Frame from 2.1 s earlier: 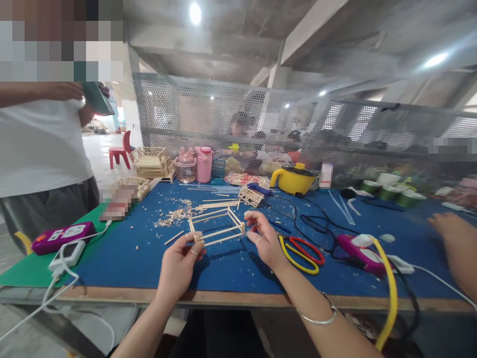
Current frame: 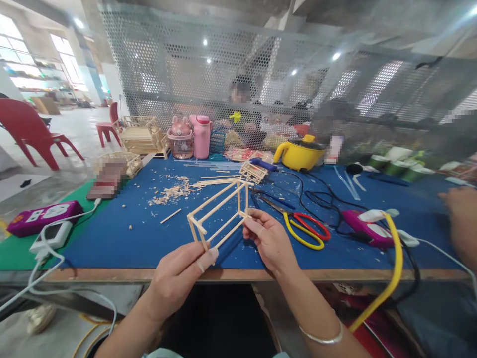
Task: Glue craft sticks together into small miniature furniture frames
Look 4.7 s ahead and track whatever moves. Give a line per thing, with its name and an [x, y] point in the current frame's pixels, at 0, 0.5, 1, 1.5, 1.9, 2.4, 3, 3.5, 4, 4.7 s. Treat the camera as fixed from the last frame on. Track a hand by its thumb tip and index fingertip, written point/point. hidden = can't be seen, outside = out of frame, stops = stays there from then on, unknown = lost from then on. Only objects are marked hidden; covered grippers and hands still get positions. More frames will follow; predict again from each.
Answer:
rectangular craft stick frame: [218, 214] [219, 214] [218, 221] [216, 220] [215, 221] [221, 219] [224, 226] [223, 223] [222, 212] [237, 216]
left hand: [200, 264]/[217, 250] [199, 261]/[217, 250] [208, 228]/[208, 221] [202, 226]/[205, 220] [203, 227]/[204, 223] [201, 223]/[199, 223] [200, 224]/[199, 222] [199, 235]/[201, 224] [186, 218]/[184, 206] [218, 242]/[214, 230]
right hand: [244, 218]/[245, 213] [243, 216]/[244, 214] [230, 227]/[218, 221] [221, 224]/[209, 225] [219, 226]/[210, 228] [259, 208]/[250, 191] [250, 239]/[249, 230] [252, 237]/[252, 231] [244, 233]/[246, 229] [258, 216]/[244, 208]

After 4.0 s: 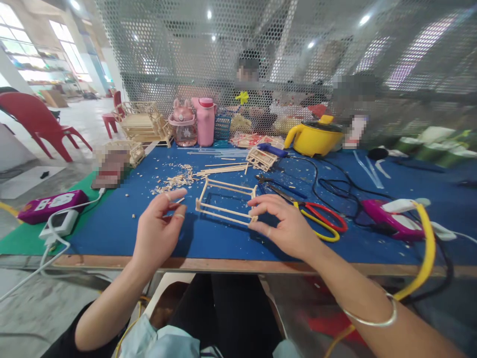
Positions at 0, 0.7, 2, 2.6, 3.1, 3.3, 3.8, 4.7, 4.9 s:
rectangular craft stick frame: [227, 202] [242, 206] [230, 208] [232, 211] stops
left hand: [187, 208]/[186, 195] [222, 232]/[218, 220] [215, 187]/[213, 185] [208, 190]/[205, 195] [211, 193]/[211, 198] stops
right hand: [250, 224]/[253, 220] [266, 206]/[250, 198] [248, 186]/[245, 179] [219, 195]/[213, 192] [221, 194]/[214, 193] [221, 194]/[214, 193] [221, 195]/[214, 193] [245, 194]/[243, 197] [244, 193]/[244, 197]

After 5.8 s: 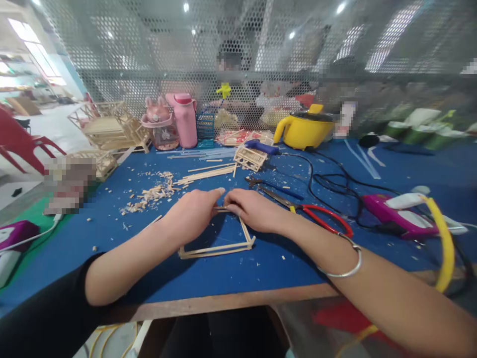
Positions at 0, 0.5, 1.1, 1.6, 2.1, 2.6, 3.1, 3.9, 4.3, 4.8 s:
left hand: [216, 207]/[224, 194] [216, 207]/[223, 205] [216, 210]/[225, 209] [210, 211]/[218, 213] [189, 208]/[185, 222] [188, 212]/[193, 216] [194, 215]/[193, 220] [193, 204]/[194, 213] [184, 179]/[179, 196] [182, 195]/[185, 202]
right hand: [228, 205]/[228, 211] [235, 205]/[231, 207] [234, 206]/[230, 207] [231, 208]/[226, 207] [230, 207]/[227, 209] [228, 208]/[226, 209] [238, 189]/[232, 188] [227, 202]/[227, 199] [256, 156]/[247, 139] [252, 153]/[256, 149]

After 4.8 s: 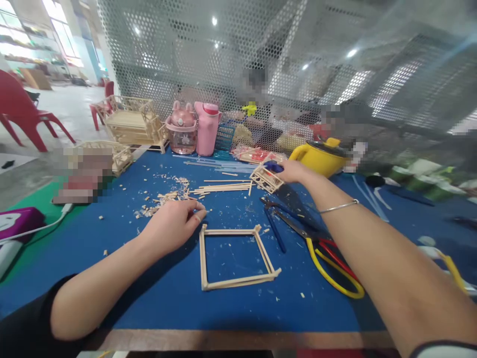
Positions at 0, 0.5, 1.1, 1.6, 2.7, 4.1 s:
blue hot glue gun: [275, 166] [297, 149] [302, 236] [296, 234] [248, 224] [248, 225]
left hand: [204, 211]/[203, 217] [196, 214]/[196, 217] [192, 215]/[189, 219] [192, 215]/[186, 223] [195, 216]/[191, 219] [197, 216]/[192, 221]
right hand: [269, 175]/[272, 172] [291, 157]/[289, 158] [303, 255]/[310, 258] [298, 253]/[305, 254] [253, 241]/[239, 227] [252, 243]/[237, 223]

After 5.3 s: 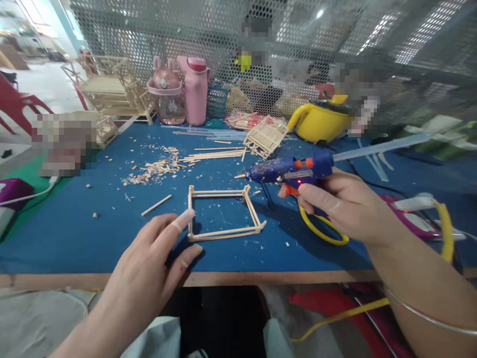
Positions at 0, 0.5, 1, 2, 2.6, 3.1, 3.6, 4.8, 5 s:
rectangular craft stick frame: [223, 213] [230, 210] [221, 217] [222, 218] [222, 218] [222, 219] [223, 217] [232, 208] [234, 212]
blue hot glue gun: [297, 171] [325, 180] [304, 185] [270, 198] [274, 198] [274, 203] [292, 189] [254, 171] [247, 171]
left hand: [194, 251]/[194, 216] [202, 226]/[200, 206] [189, 240]/[195, 215] [194, 237]/[197, 212] [192, 240]/[194, 217] [192, 241]/[199, 217] [196, 238]/[198, 218] [211, 160]/[215, 161] [203, 161]/[209, 159]
right hand: [294, 185]/[287, 192] [324, 194]/[330, 214] [308, 206]/[297, 198] [280, 210]/[259, 194] [286, 213]/[262, 195] [287, 216]/[259, 194] [297, 204]/[272, 180] [256, 180]/[258, 191] [247, 178]/[249, 189]

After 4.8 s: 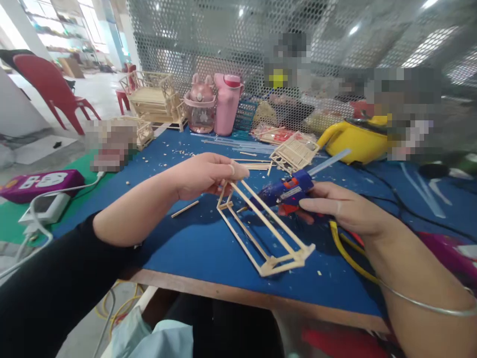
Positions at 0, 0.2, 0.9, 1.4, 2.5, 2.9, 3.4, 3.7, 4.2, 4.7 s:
rectangular craft stick frame: [261, 225] [260, 228] [261, 228] [263, 227] [261, 201] [261, 188] [257, 189] [249, 188] [240, 186] [242, 187]
blue hot glue gun: [291, 190] [283, 189] [270, 193] [275, 190] [317, 179] [306, 187] [296, 191] [298, 187] [315, 152] [314, 155]
right hand: [293, 200]/[293, 212] [283, 196]/[282, 207] [270, 206]/[260, 204] [275, 204]/[265, 199] [327, 192]/[315, 199] [316, 205]/[295, 190] [300, 208]/[286, 196] [305, 206]/[289, 191] [319, 164]/[302, 167] [313, 158]/[298, 158]

